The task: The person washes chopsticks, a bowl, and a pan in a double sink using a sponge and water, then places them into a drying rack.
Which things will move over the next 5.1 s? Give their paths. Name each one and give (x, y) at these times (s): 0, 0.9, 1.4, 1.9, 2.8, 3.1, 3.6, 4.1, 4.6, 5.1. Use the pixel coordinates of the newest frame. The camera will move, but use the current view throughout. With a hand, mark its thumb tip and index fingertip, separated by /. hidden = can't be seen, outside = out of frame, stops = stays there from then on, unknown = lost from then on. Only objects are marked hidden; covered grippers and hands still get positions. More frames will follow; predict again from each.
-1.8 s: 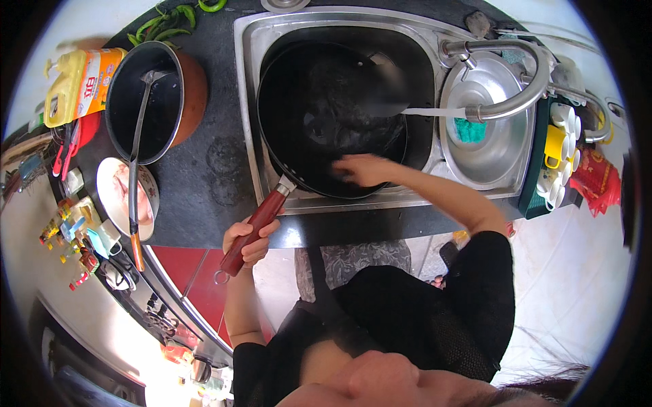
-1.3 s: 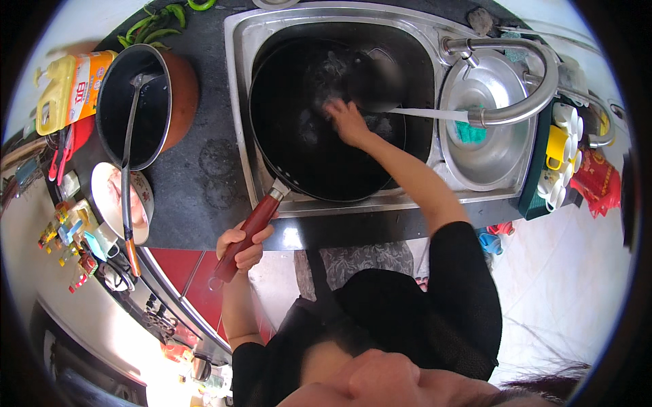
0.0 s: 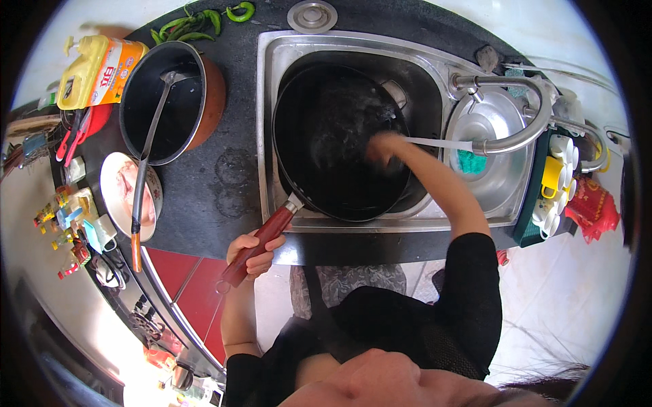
steel wool scrubber: (375, 155) (365, 186) (371, 101) (307, 173) (308, 172) (358, 116) (313, 156) (358, 106) (320, 188) (355, 138)
right hand: (369, 155)/(364, 152) (364, 179)/(362, 169) (373, 123)/(366, 114) (316, 180)/(309, 166) (325, 185)/(310, 173) (363, 137)/(351, 128) (318, 169)/(311, 147) (356, 118)/(350, 108) (327, 193)/(314, 175) (356, 138)/(361, 126)

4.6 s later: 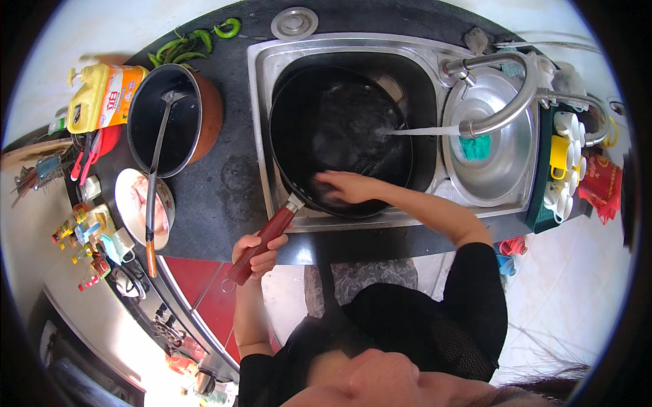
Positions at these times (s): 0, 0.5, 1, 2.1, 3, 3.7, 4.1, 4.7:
steel wool scrubber: (324, 188) (358, 137) (374, 129) (290, 154) (285, 122) (379, 123) (288, 109) (369, 134)
right hand: (331, 193)/(317, 176) (359, 137)/(362, 124) (375, 135)/(362, 129) (297, 165)/(289, 147) (289, 134)/(285, 119) (369, 146)/(360, 133) (299, 118)/(294, 102) (366, 145)/(360, 139)

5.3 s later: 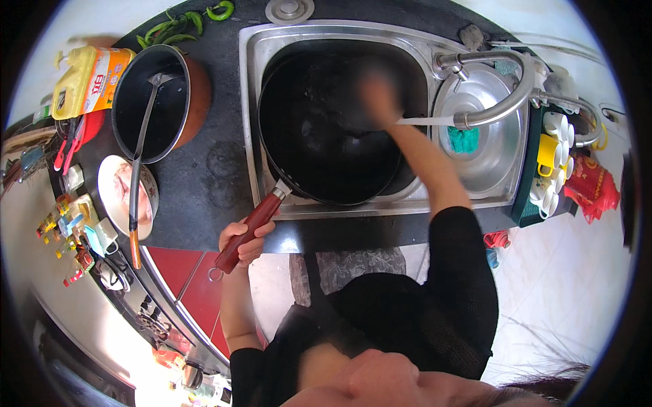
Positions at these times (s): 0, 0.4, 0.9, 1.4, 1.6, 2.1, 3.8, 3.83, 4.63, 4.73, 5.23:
metal spatula with wooden handle: (138, 161) (138, 161) (138, 161) (138, 161) (138, 161) (138, 161) (335, 176) (337, 176) (311, 191) (310, 193) (313, 200)
steel wool scrubber: (372, 86) (361, 122) (336, 85) (291, 113) (359, 165) (364, 108) (329, 125) (340, 125) (360, 133) (365, 118) (314, 130)
left hand: (242, 227)/(276, 213) (245, 226)/(279, 211) (245, 227)/(278, 211) (246, 225)/(278, 209) (246, 226)/(278, 210) (223, 221)/(236, 216) (325, 204)/(335, 209) (324, 205)/(333, 211) (317, 264)/(305, 261) (315, 266)/(303, 264) (313, 265)/(302, 269)
right hand: (367, 103)/(366, 94) (365, 132)/(358, 121) (329, 78)/(337, 66) (291, 123)/(292, 116) (359, 165)/(354, 161) (343, 123)/(345, 110) (333, 127)/(333, 117) (337, 126)/(336, 117) (359, 130)/(353, 117) (361, 130)/(355, 116) (318, 140)/(323, 135)

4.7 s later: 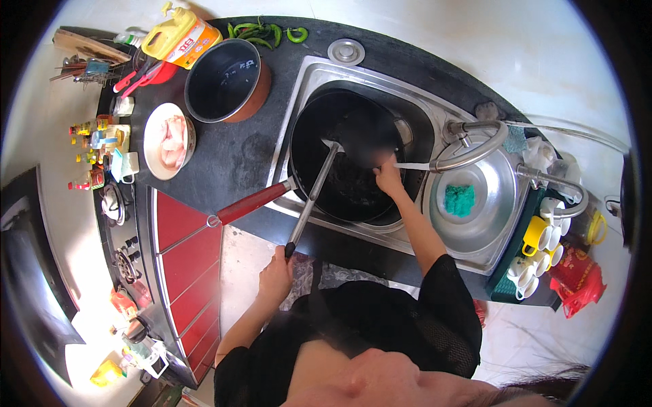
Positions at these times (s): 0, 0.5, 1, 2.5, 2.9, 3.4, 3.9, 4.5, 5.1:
metal spatula with wooden handle: (313, 197) (313, 205) (312, 217) (306, 244) (297, 234) (288, 239) (282, 193) (272, 154) (280, 148)
steel wool scrubber: (381, 161) (336, 152) (362, 144) (361, 187) (361, 160) (313, 190) (359, 161) (377, 121) (352, 170)
left hand: (292, 259)/(284, 254) (291, 260)/(281, 259) (277, 270)/(269, 267) (264, 286)/(262, 282) (264, 278)/(256, 277) (254, 287)/(250, 285) (255, 269)/(247, 271) (229, 221)/(217, 221) (238, 219)/(234, 208)
right hand: (374, 170)/(374, 156) (335, 161)/(341, 159) (360, 144)/(365, 138) (358, 183)/(362, 183) (362, 171)/(360, 164) (321, 193)/(324, 190) (364, 169)/(361, 162) (367, 128)/(366, 111) (357, 187)/(354, 176)

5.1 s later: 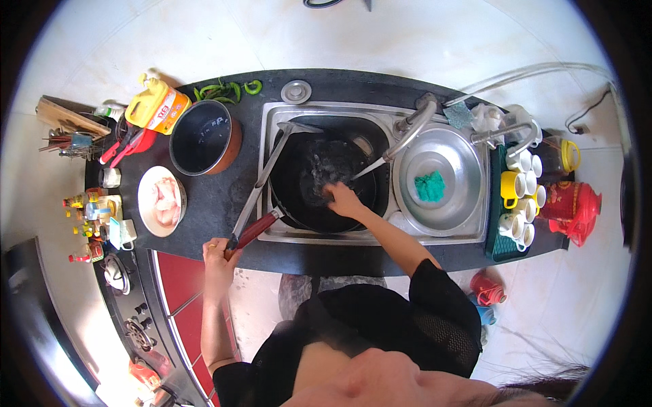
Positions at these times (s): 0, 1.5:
black wok with red handle: (324, 179) (317, 192)
metal spatula with wooden handle: (260, 185) (296, 222)
steel wool scrubber: (327, 194) (342, 90)
left hand: (238, 254)/(233, 245) (302, 258)/(299, 268)
right hand: (334, 205)/(329, 197) (414, 144)/(417, 129)

